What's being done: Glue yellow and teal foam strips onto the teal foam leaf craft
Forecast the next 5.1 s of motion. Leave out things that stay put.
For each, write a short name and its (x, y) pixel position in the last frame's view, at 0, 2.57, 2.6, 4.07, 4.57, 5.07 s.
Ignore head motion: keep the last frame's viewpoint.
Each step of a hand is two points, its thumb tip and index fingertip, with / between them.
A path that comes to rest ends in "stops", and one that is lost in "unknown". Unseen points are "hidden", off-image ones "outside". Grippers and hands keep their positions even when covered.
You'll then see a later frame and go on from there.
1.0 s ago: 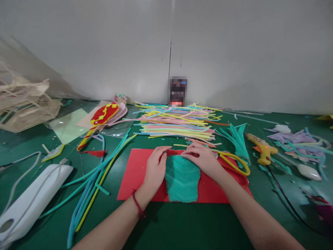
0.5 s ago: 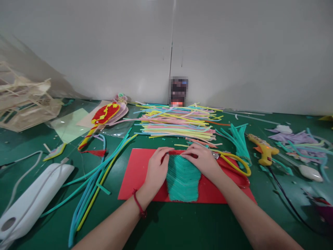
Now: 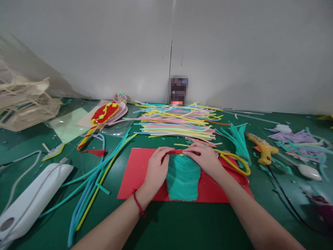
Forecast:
yellow hot glue gun: (264, 148) (280, 138) (291, 140) (219, 147) (212, 144) (213, 147)
left hand: (166, 154)/(175, 150) (164, 155)/(170, 150) (164, 155)/(170, 150) (164, 156)/(170, 149) (165, 155)/(170, 148) (174, 149)/(177, 150)
right hand: (184, 151)/(182, 152) (269, 140)/(275, 145) (271, 141)/(277, 145) (211, 153)/(212, 152) (201, 152)/(208, 150) (204, 154)/(210, 156)

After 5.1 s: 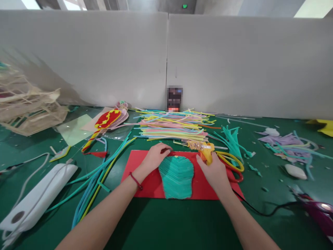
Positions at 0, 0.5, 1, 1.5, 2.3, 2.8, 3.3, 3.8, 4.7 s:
yellow hot glue gun: (205, 149) (204, 150) (203, 153) (201, 155) (202, 155) (203, 155) (228, 149) (227, 151) (224, 153)
tiny yellow strip piece: (176, 157) (176, 157) (171, 148) (172, 149) (172, 150) (173, 150) (173, 151) (174, 152) (177, 155)
right hand: (198, 156)/(203, 157) (197, 157)/(205, 159) (198, 162)/(205, 160) (198, 165)/(203, 158) (200, 165)/(205, 161) (201, 165)/(208, 158) (220, 155)/(228, 157) (220, 157)/(232, 156) (219, 152)/(227, 151)

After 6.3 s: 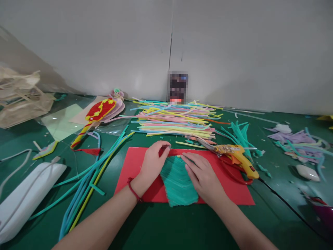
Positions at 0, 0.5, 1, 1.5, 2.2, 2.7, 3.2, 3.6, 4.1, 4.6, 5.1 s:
left hand: (168, 147)/(170, 146) (168, 146)/(171, 146) (167, 148)/(168, 147) (167, 148)/(171, 143) (176, 155)/(177, 151) (174, 153)/(177, 151) (170, 144)/(174, 152) stops

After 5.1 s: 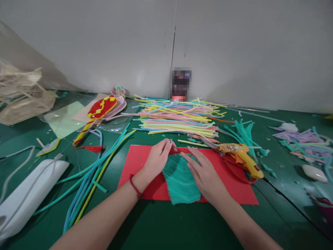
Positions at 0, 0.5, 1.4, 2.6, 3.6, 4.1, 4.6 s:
yellow hot glue gun: (240, 153) (240, 153) (240, 153) (240, 153) (240, 153) (236, 150) (247, 145)
left hand: (171, 141)/(175, 149) (171, 141)/(176, 149) (179, 154)/(177, 155) (176, 148)/(178, 150) (168, 141)/(171, 145) (177, 141)/(179, 141) (186, 129)/(191, 127)
right hand: (189, 165)/(181, 154) (188, 166)/(180, 155) (190, 164)/(182, 154) (187, 166)/(181, 155) (240, 150)/(240, 151) (237, 152)/(237, 155) (247, 150)/(245, 152)

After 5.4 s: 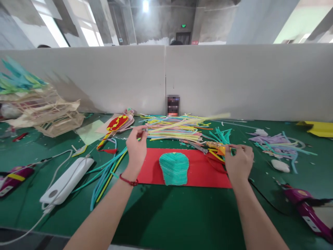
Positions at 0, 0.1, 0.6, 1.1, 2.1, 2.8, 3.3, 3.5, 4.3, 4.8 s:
teal leaf craft: (174, 169) (174, 169) (174, 169) (174, 169) (174, 169) (174, 169) (175, 173) (173, 173) (174, 137) (170, 152)
long pale yellow strip: (187, 124) (178, 139) (210, 171) (187, 149) (184, 153) (184, 151) (187, 148) stops
left hand: (146, 131)/(147, 128) (150, 139)/(152, 136) (169, 157)/(172, 156) (162, 151)/(163, 146) (166, 163)/(166, 157) (148, 153)/(152, 152) (176, 164)/(174, 157) (174, 164)/(173, 160) (166, 139)/(174, 127) (165, 144)/(176, 132)
right hand: (225, 146)/(226, 147) (214, 148)/(212, 146) (179, 158)/(179, 162) (189, 152)/(187, 157) (186, 156)/(186, 162) (186, 155)/(186, 162) (189, 152)/(187, 160) stops

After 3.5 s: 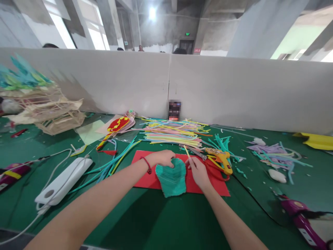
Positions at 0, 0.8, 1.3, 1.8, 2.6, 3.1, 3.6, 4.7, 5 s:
teal leaf craft: (172, 178) (175, 142) (171, 156) (170, 182) (169, 177) stops
long pale yellow strip: (188, 153) (190, 155) (190, 152) (189, 152) (186, 155) (184, 156) (184, 155) (176, 156) (179, 154)
left hand: (173, 168)/(172, 165) (167, 143)/(175, 132) (166, 148)/(177, 137) (168, 174)/(176, 165) (165, 156)/(167, 156) (163, 154)/(164, 156) (163, 154)/(164, 158) (163, 158)/(168, 153) (165, 160)/(169, 153)
right hand: (189, 157)/(186, 165) (191, 156)/(188, 163) (191, 156)/(188, 163) (191, 156)/(188, 163) (188, 158)/(186, 165) (185, 159)/(185, 164) (183, 159)/(182, 165) (173, 160)/(174, 162) (175, 158)/(176, 162)

